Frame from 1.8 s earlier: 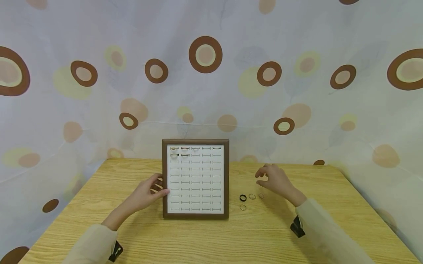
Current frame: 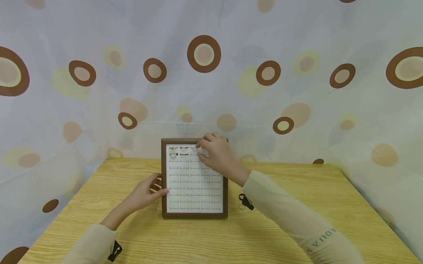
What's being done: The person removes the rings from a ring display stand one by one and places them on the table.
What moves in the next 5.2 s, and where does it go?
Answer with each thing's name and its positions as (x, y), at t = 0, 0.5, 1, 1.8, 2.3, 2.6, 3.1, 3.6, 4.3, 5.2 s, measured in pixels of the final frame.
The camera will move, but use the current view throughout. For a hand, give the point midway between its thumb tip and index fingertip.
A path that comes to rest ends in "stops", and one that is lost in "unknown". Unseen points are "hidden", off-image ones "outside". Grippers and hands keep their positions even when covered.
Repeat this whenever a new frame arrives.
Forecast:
thin silver ring: (194, 149) (195, 149) (194, 148) (195, 148) (199, 148) (214, 149) (242, 165) (258, 182) (268, 195) (269, 196)
right hand: (203, 150) (199, 148) (199, 147) (200, 147) (206, 147) (220, 149) (246, 164) (261, 180) (271, 192) (271, 193)

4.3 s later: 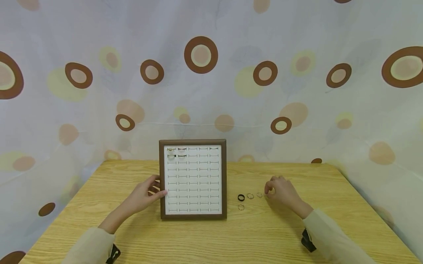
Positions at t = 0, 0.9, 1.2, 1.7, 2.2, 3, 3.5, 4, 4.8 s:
right hand: (269, 192) (270, 193) (267, 184) (254, 169) (236, 159) (205, 162) (192, 158) (189, 155) (188, 155)

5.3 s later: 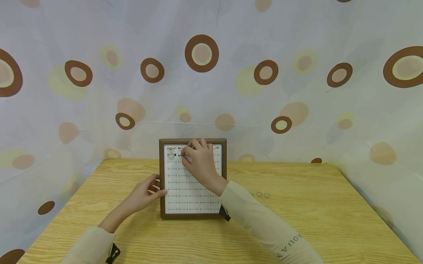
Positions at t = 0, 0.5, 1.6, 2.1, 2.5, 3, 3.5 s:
thin metal band ring: (182, 155) (182, 156) (219, 166) (243, 181) (250, 196) (250, 203) (250, 204)
right hand: (188, 155) (188, 155) (225, 167) (248, 181) (254, 194) (254, 202) (254, 203)

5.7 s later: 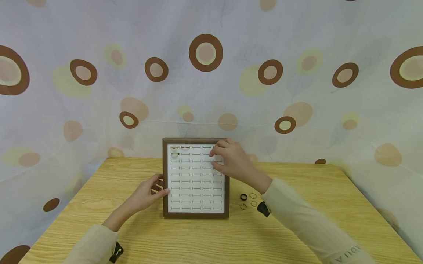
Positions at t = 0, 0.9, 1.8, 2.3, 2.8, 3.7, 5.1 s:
reddish metal ring: (186, 148) (186, 148) (185, 147) (186, 148) (185, 148) (191, 149) (250, 191)
right hand: (216, 159) (193, 149) (191, 146) (191, 147) (191, 148) (198, 150) (254, 191)

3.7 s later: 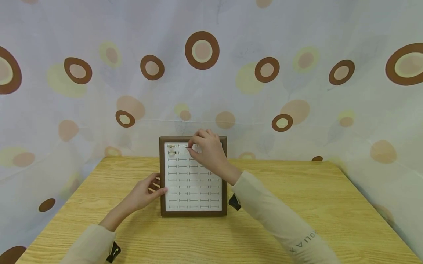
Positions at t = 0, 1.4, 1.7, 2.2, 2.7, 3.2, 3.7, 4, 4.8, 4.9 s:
reddish metal ring: (188, 147) (248, 189) (255, 196) (258, 200) stops
right hand: (195, 149) (251, 189) (259, 196) (261, 199) (261, 200) (261, 195) (253, 175) (246, 166) (220, 155) (216, 155)

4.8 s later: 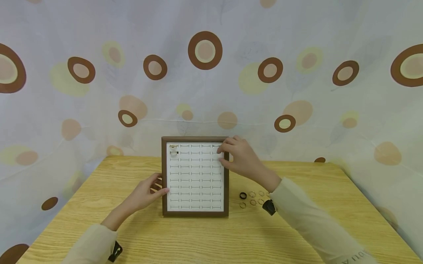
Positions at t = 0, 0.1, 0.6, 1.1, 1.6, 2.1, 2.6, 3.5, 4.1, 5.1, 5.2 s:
right hand: (223, 156) (218, 156) (196, 154) (184, 154) stops

